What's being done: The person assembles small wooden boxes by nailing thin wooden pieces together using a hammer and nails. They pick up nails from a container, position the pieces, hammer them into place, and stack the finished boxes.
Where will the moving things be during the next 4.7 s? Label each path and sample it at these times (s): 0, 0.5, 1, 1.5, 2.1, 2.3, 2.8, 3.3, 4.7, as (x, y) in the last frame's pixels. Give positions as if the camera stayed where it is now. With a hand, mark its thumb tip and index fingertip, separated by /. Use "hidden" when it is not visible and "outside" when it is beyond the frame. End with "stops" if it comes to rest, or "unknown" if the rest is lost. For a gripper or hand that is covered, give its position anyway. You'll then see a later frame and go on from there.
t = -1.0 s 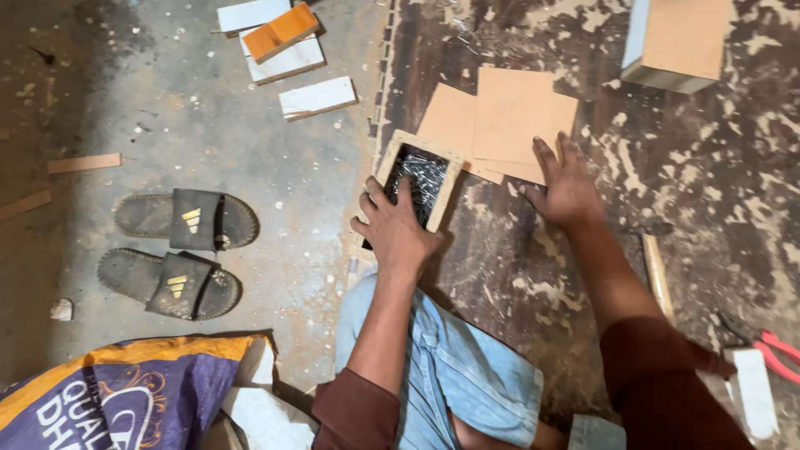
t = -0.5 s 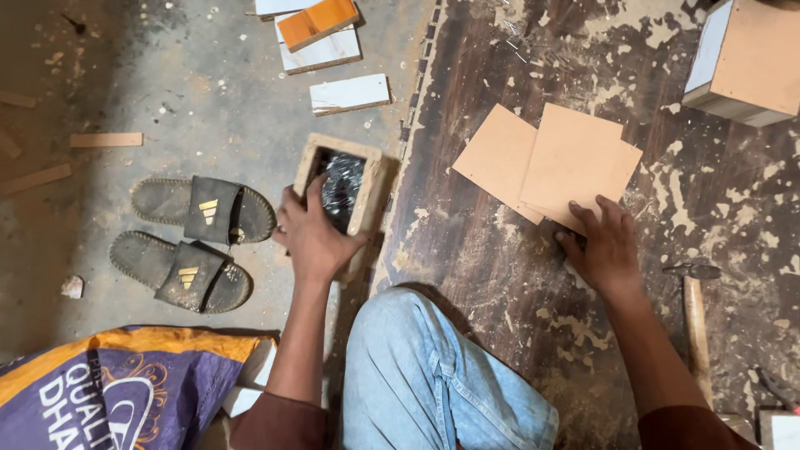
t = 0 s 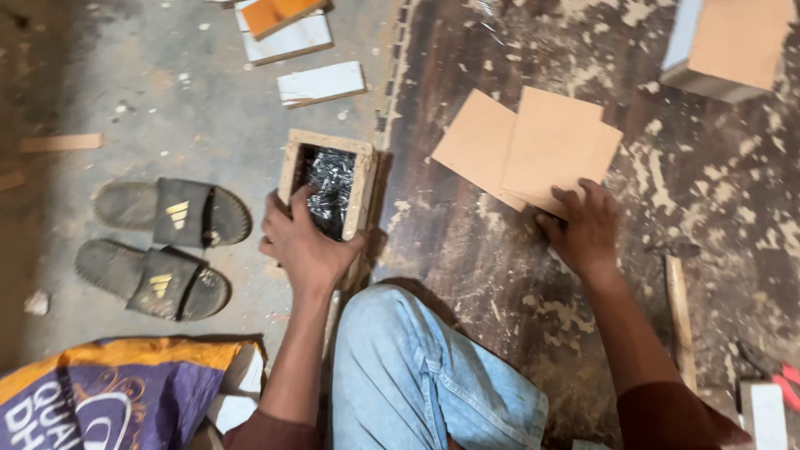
wooden box of nails: (325, 198) (379, 200) stops
orange-faced wooden block: (280, 11) (280, 11) (319, 4) (309, 13) (300, 29) (307, 29) (345, 79) (324, 41) (717, 322)
white-faced wooden block: (288, 37) (288, 37) (292, 22) (288, 33) (291, 59) (313, 64) (337, 114) (327, 87) (635, 332)
white-faced wooden block: (321, 84) (321, 84) (321, 84) (321, 84) (321, 84) (321, 84) (336, 125) (329, 110) (730, 323)
thin tan square sheet: (551, 146) (552, 140) (544, 146) (540, 150) (527, 172) (528, 172) (525, 174) (535, 173) (604, 196)
left hand: (367, 234)/(310, 181) (363, 125)/(333, 85) (320, 59)/outside (305, 55)/outside (299, 76)/(267, 6) (310, 86)/(278, 21) (338, 135)/(315, 63) (347, 105)/(288, 31) (712, 365)/(702, 322)
right hand: (543, 219)/(558, 192) (545, 194)/(588, 162) (546, 199)/(579, 156) (546, 202)/(576, 157) (541, 216)/(567, 166) (542, 218)/(565, 165) (542, 222)/(568, 168) (552, 220)/(584, 170) outside

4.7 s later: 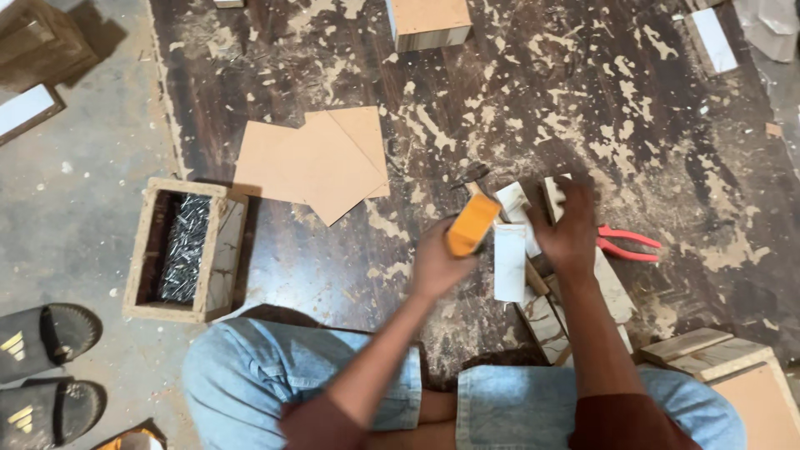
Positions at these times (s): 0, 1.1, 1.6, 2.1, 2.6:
orange-faced wooden block: (472, 224) (390, 244) (392, 251) (402, 259) (397, 257)
white-faced wooden block: (509, 262) (509, 262) (488, 264) (446, 187) (410, 171)
thin tan square sheet: (330, 167) (280, 135) (277, 138) stops
left hand: (474, 259)/(461, 229) (284, 183)/(254, 144) (314, 184)/(298, 160) (355, 262)/(376, 243) (355, 252)/(358, 228)
right hand: (522, 214)/(550, 185) (402, 245)/(394, 229) (456, 279)/(480, 240) (424, 203)/(427, 179) (399, 170)/(387, 149)

